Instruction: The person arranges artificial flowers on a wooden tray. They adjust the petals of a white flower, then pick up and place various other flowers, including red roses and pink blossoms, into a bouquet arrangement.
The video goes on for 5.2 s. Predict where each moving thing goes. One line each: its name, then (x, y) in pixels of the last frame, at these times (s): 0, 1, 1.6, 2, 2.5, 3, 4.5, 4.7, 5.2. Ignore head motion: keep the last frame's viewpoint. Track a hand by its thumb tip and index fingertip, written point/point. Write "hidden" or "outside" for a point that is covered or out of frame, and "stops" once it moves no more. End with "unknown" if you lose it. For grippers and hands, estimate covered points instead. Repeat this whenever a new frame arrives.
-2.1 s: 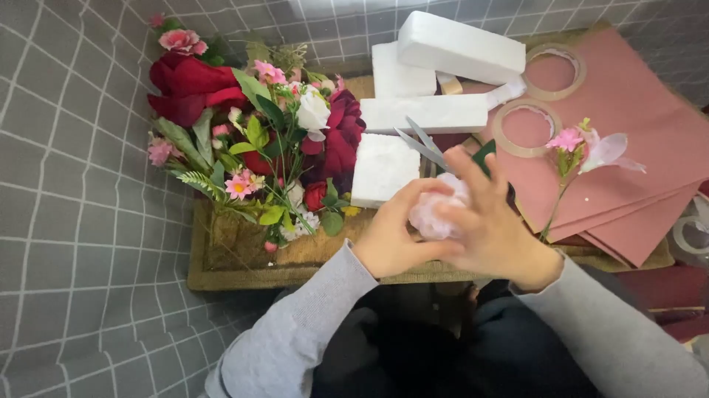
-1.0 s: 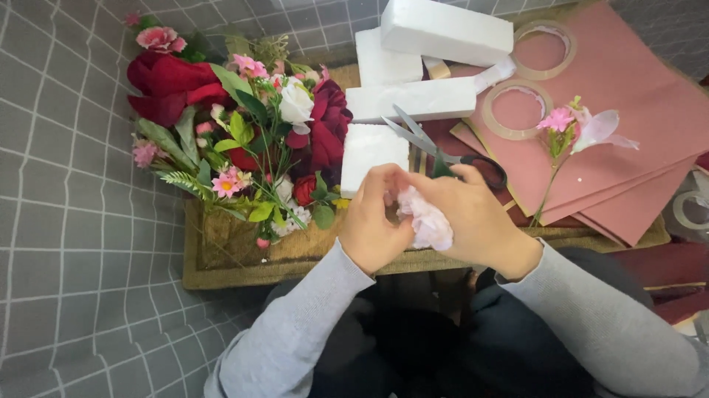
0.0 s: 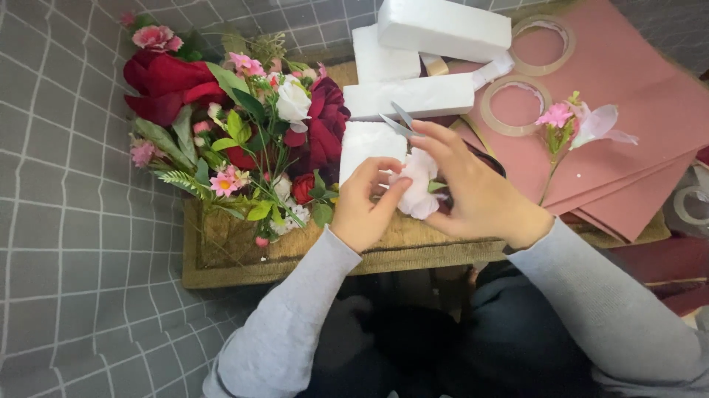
pale pink artificial rose: (417, 186) (423, 194) (426, 207) (442, 202) (420, 192) (415, 191) (418, 173) (405, 174) (400, 193)
left hand: (407, 181)/(401, 167) (415, 190)/(409, 190) (428, 195)/(417, 178) (399, 204)/(409, 183) (418, 214)/(411, 188) (417, 196)/(408, 175) (413, 208)/(424, 208) (412, 217)/(418, 209) (424, 224)/(433, 198)
right hand: (425, 211)/(411, 138) (410, 199)/(418, 180) (408, 219)/(406, 174) (413, 196)/(420, 192) (394, 228)/(417, 157) (388, 220)/(412, 148) (402, 246)/(384, 170) (411, 248)/(397, 190) (393, 247)/(374, 202)

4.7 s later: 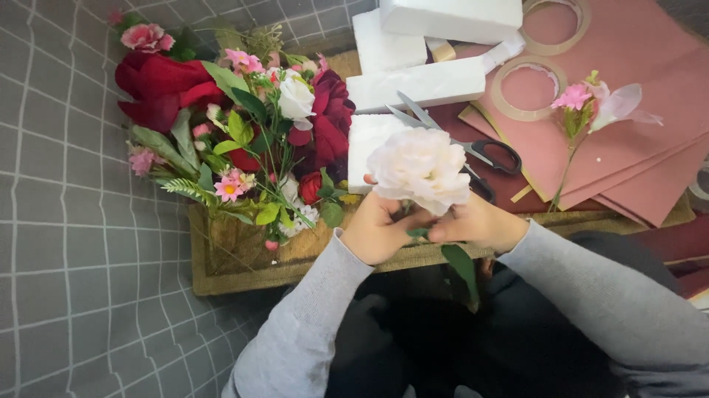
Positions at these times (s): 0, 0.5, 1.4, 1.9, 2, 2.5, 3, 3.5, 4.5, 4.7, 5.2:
pale pink artificial rose: (419, 169) (415, 190) (418, 182) (436, 200) (433, 204) (435, 200) (439, 193) (442, 176) (438, 222) (420, 212) (423, 206)
left hand: (428, 214)/(434, 205) (442, 221)/(449, 193) (445, 216)/(455, 184) (455, 223)/(462, 193) (454, 218)/(461, 188) (462, 202)/(466, 172) (449, 205)/(448, 178) (430, 196)/(441, 183) (449, 230)/(438, 198) (435, 210)/(416, 186) (438, 209)/(419, 189)
right hand: (428, 245)/(410, 186) (411, 247)/(389, 201) (411, 215)/(396, 184) (418, 219)/(422, 196) (421, 224)/(423, 165) (411, 226)/(442, 163) (430, 189)/(421, 169) (435, 170)/(418, 145) (430, 273)/(448, 131) (447, 265)/(447, 151) (438, 230)/(442, 168)

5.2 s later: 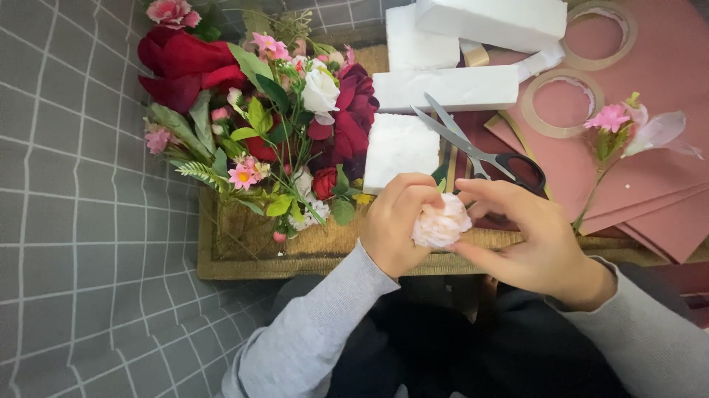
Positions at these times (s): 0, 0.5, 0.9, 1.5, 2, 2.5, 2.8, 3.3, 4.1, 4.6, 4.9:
pale pink artificial rose: (440, 221) (437, 222) (430, 230) (356, 194) (340, 204) (392, 229) (402, 229) (401, 230) (410, 220) (410, 225) (411, 227)
left hand: (456, 226)/(438, 203) (452, 214)/(459, 199) (448, 210)/(457, 195) (325, 140)/(354, 179) (283, 152)/(314, 193) (354, 166)/(376, 219) (377, 168)/(392, 221) (393, 175)/(400, 218) (405, 169)/(421, 204) (402, 171)/(408, 209) (398, 173)/(420, 208)
right hand: (453, 246)/(464, 184) (451, 231)/(466, 199) (445, 242)/(455, 213) (467, 223)/(479, 190) (428, 261)/(414, 234) (460, 268)/(424, 252) (447, 274)/(418, 249) (447, 274)/(417, 237) (457, 278)/(430, 237) (446, 277)/(424, 229) (446, 275)/(424, 223)

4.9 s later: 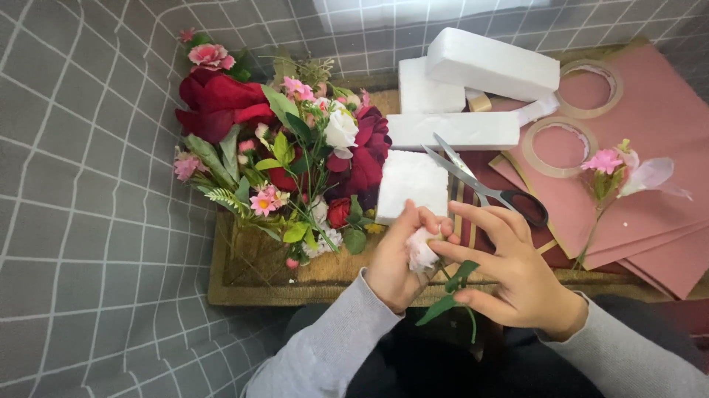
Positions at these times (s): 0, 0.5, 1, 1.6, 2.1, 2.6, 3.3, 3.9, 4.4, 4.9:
pale pink artificial rose: (422, 250) (423, 255) (430, 256) (435, 245) (428, 244) (459, 274) (496, 247) (521, 233) (531, 233) (540, 238)
left hand: (409, 200)/(429, 232) (439, 241)/(424, 235) (443, 241)/(430, 235) (456, 244)/(441, 236) (452, 239)/(434, 237) (490, 282)/(468, 270) (465, 261)/(461, 213) (478, 260)/(486, 273) (478, 258)/(486, 274) (481, 259)/(478, 281)
right hand: (455, 296)/(435, 247) (458, 307)/(441, 246) (453, 320)/(433, 274) (463, 336)/(444, 259) (533, 247)/(488, 247) (437, 304)/(442, 262) (445, 251)/(439, 230) (464, 245)/(485, 212) (492, 256)/(531, 188) (494, 253)/(539, 242)

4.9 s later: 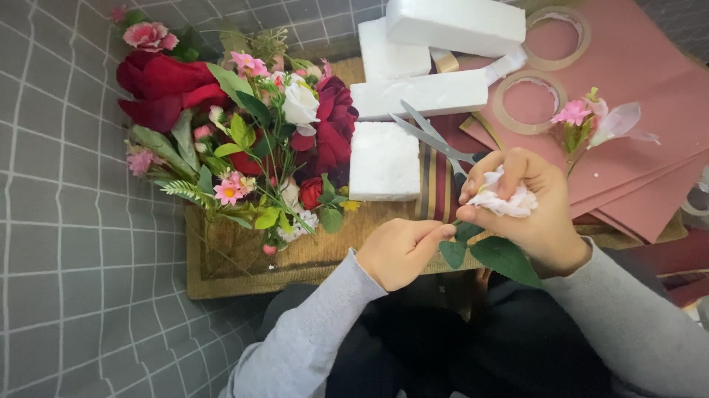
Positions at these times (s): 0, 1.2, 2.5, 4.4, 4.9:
pale pink artificial rose: (502, 196) (502, 218) (445, 202) (404, 210) (431, 233)
left hand: (447, 223)/(448, 245) (460, 246)/(433, 267) (413, 209)/(418, 206) (377, 196)/(399, 179) (414, 213)/(411, 198)
right hand: (458, 216)/(500, 199) (501, 163)/(512, 174) (460, 246)/(476, 200) (473, 259)/(467, 174) (419, 260)/(427, 171)

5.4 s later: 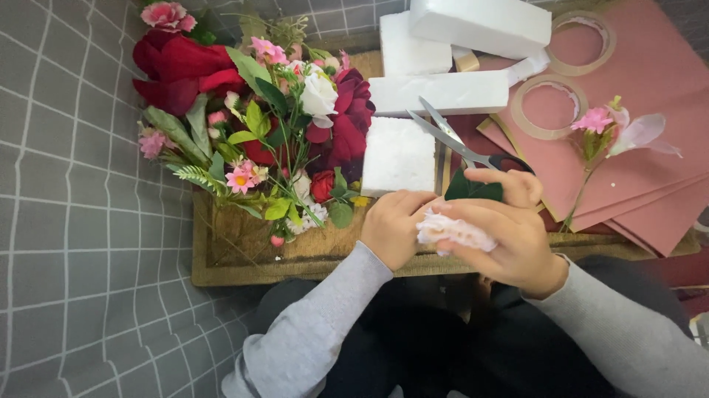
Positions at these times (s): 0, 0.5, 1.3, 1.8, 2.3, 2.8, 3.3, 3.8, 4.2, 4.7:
pale pink artificial rose: (454, 232) (462, 213) (445, 216) (456, 220) (445, 215) (435, 213) (438, 223) (446, 230) (449, 230) (439, 226)
left hand: (438, 215)/(438, 204) (450, 226)/(442, 198) (432, 216)/(430, 207) (436, 227)/(432, 218) (420, 200)/(414, 190) (394, 188)/(407, 175) (419, 212)/(417, 183) (424, 213)/(422, 224) (431, 225)/(431, 254) (432, 243)/(425, 256)
right hand: (440, 245)/(444, 208) (464, 203)/(450, 193) (459, 239)/(476, 159) (448, 246)/(446, 218) (444, 231)/(453, 214) (449, 222)/(454, 227) (441, 234)/(440, 207) (446, 229)/(448, 216) (466, 220)/(454, 194) (456, 228)/(457, 215)

